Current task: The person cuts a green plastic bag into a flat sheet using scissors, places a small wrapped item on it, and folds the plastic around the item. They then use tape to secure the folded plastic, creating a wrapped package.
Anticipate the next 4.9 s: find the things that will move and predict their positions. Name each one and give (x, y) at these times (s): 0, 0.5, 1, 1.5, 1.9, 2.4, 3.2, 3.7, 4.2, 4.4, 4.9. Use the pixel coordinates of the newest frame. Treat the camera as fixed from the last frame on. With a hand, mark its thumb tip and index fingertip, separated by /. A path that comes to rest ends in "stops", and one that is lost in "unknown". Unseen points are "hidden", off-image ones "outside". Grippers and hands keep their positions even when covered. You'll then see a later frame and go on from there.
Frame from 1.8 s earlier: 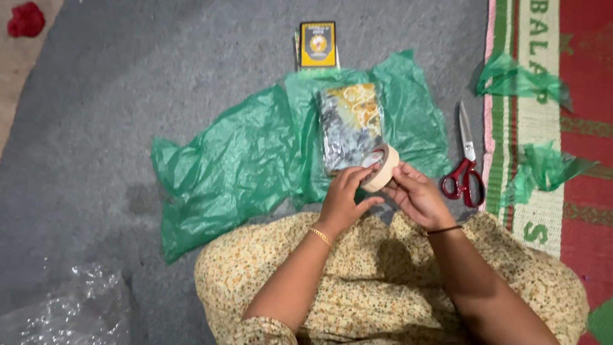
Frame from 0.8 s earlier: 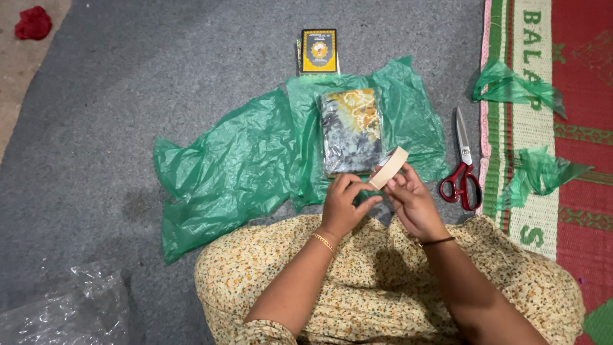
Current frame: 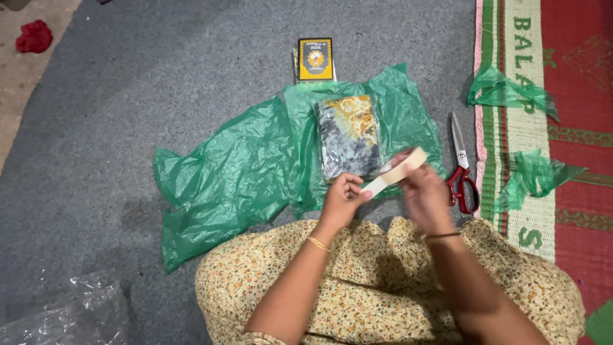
beige masking tape roll: (405, 166) (415, 161) (400, 204) (390, 203) (348, 201) (348, 200) (349, 204) (347, 205) (355, 207) (354, 210) (381, 217)
red-handled scissors: (462, 168) (462, 168) (462, 168) (463, 172) (458, 175) (447, 195) (439, 183) (468, 169) (472, 175) stops
small square of masking tape: hidden hidden hidden hidden hidden hidden hidden hidden (392, 163) (394, 177) (443, 224)
left hand: (372, 194)/(364, 183) (369, 190)/(363, 179) (340, 216)/(340, 203) (374, 183)/(383, 170) (363, 160)/(366, 156) (355, 169)/(368, 155) (358, 172)/(374, 158) (354, 174)/(371, 142) (364, 185)/(388, 154) (365, 191)/(389, 158) (386, 200)/(416, 173)
right hand: (409, 165)/(403, 155) (438, 154)/(428, 147) (423, 197)/(418, 189) (444, 190)/(464, 185) (443, 194)/(452, 201) (450, 227)/(460, 209) (445, 213)/(451, 197) (455, 189)/(474, 190) (393, 161)/(388, 150) (401, 171)/(397, 170) (372, 217)/(377, 211)

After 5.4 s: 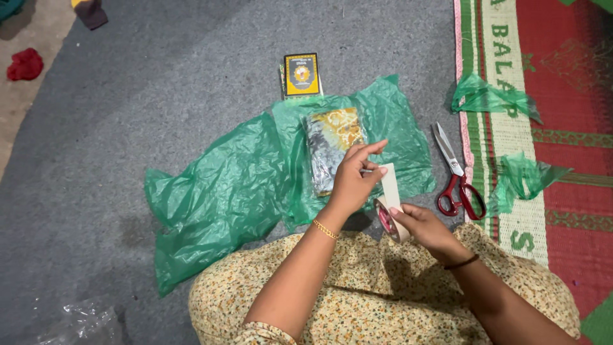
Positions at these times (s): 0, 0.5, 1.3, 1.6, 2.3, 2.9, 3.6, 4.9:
beige masking tape roll: (392, 218) (405, 213) (495, 153) (497, 165) stops
patterned cloth in clear wrapper: (337, 150) (337, 150) (337, 150) (337, 150) (337, 150) (337, 151) (332, 170) (332, 168)
rectangular green plastic sheet: (353, 153) (353, 153) (353, 153) (353, 153) (353, 153) (352, 150) (331, 159) (329, 148)
crumpled green plastic bag piece: (218, 198) (218, 198) (218, 198) (218, 198) (208, 198) (204, 207) stops
left hand: (386, 172)/(387, 142) (384, 170)/(389, 145) (348, 190)/(346, 168) (335, 194)/(331, 174) (288, 184)/(273, 173) (315, 199)/(307, 163) (365, 212)/(358, 196) (309, 188)/(302, 179)
right hand: (394, 213)/(387, 216) (403, 206)/(397, 208) (484, 171)/(495, 164) (483, 175)/(488, 171) (350, 191)/(361, 175) (342, 186)/(373, 163) (371, 169)/(371, 138) (372, 172)/(380, 170)

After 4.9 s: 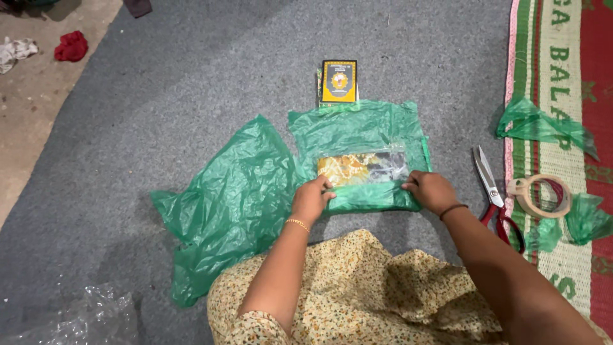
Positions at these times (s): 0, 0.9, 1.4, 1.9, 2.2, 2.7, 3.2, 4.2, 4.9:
beige masking tape roll: (544, 196) (544, 196) (544, 189) (553, 195) (542, 189) (538, 190) (533, 194) (490, 189) (488, 191)
red-handled scissors: (497, 205) (497, 205) (497, 205) (497, 205) (497, 205) (497, 205) (488, 213) (506, 204) (570, 230)
rectangular green plastic sheet: (361, 158) (367, 163) (368, 164) (373, 165) (368, 167) (363, 175) stops
left hand: (335, 195)/(329, 186) (360, 205)/(364, 193) (362, 200)/(363, 187) (386, 204)/(384, 198) (389, 203)/(387, 195) (418, 190)/(422, 178) (499, 189)/(505, 182) (433, 193)/(432, 188) (442, 191)/(447, 189)
right hand: (402, 186)/(410, 184) (412, 196)/(417, 188) (522, 194)/(548, 192) (485, 205)/(501, 206) (517, 204)/(535, 204) (489, 222)/(502, 221) (462, 234)/(483, 241) (482, 231)/(505, 228) (552, 267)/(588, 265)

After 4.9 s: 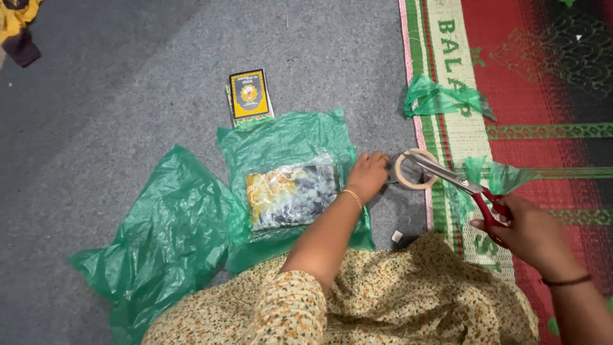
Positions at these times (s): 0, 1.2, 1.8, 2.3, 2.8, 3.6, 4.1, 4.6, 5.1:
beige masking tape roll: (416, 170) (414, 170) (405, 151) stops
red-handled scissors: (476, 192) (418, 177) (398, 192) (407, 200) (425, 204) (421, 208) stops
rectangular green plastic sheet: (292, 185) (292, 185) (292, 185) (292, 185) (292, 185) (297, 175) (301, 167) (305, 163) (300, 166)
small square of masking tape: hidden hidden (313, 181) (286, 191) (293, 201) (331, 190) (315, 195) (333, 180) (294, 189)
left hand: (378, 178)/(382, 175) (372, 188)/(375, 187) (321, 180)/(318, 176) (292, 193)/(288, 193) (304, 199)/(302, 193) (307, 243)/(305, 215) (300, 195)/(298, 195) (300, 199)/(303, 194) (312, 208)/(294, 180)
right hand: (475, 226)/(501, 216) (425, 179)/(438, 171) (392, 212)/(407, 223) (417, 226)/(420, 211) (418, 209)/(434, 208) (338, 188)/(337, 190) (325, 191)/(323, 193) (342, 178)/(342, 177) (314, 194)/(307, 190)

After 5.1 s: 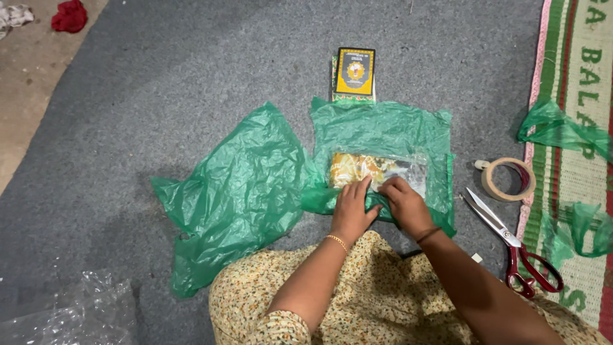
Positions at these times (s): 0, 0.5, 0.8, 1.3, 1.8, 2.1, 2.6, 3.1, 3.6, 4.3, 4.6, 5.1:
rectangular green plastic sheet: (381, 163) (383, 163) (381, 162) (379, 162) (378, 162) (377, 158) (384, 174) (381, 174) (383, 171) (377, 173) (373, 186) (375, 183)
left hand: (380, 207)/(369, 175) (380, 208)/(373, 186) (377, 210)/(374, 189) (372, 209)/(368, 187) (375, 221)/(372, 187) (374, 218)/(372, 180) (351, 148)/(351, 125) (356, 122)/(367, 99) (348, 118)/(355, 100) (343, 139)/(343, 130) (336, 189)/(337, 184) (334, 194)/(345, 188)
right hand: (386, 195)/(380, 188) (386, 203)/(377, 191) (384, 204)/(376, 192) (395, 213)/(384, 192) (425, 215)/(417, 191) (387, 216)/(392, 187) (413, 140)/(418, 125) (417, 134)/(415, 131) (420, 133)/(424, 110) (431, 145)/(429, 141) (422, 194)/(419, 189) (411, 201)/(413, 193)

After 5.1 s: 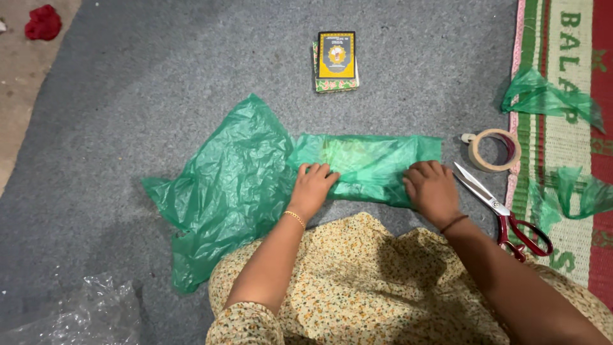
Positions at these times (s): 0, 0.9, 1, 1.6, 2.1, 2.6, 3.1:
left hand: (326, 183)/(337, 175) (330, 184)/(334, 177) (331, 187)/(334, 180) (330, 185)/(331, 179) (327, 190)/(329, 182) (350, 213)/(352, 184) (363, 223)/(348, 188)
right hand: (405, 183)/(406, 175) (404, 195)/(405, 180) (406, 191)/(406, 180) (408, 202)/(407, 190) (407, 204)/(403, 197) (409, 205)/(389, 190) (406, 207)/(387, 191)

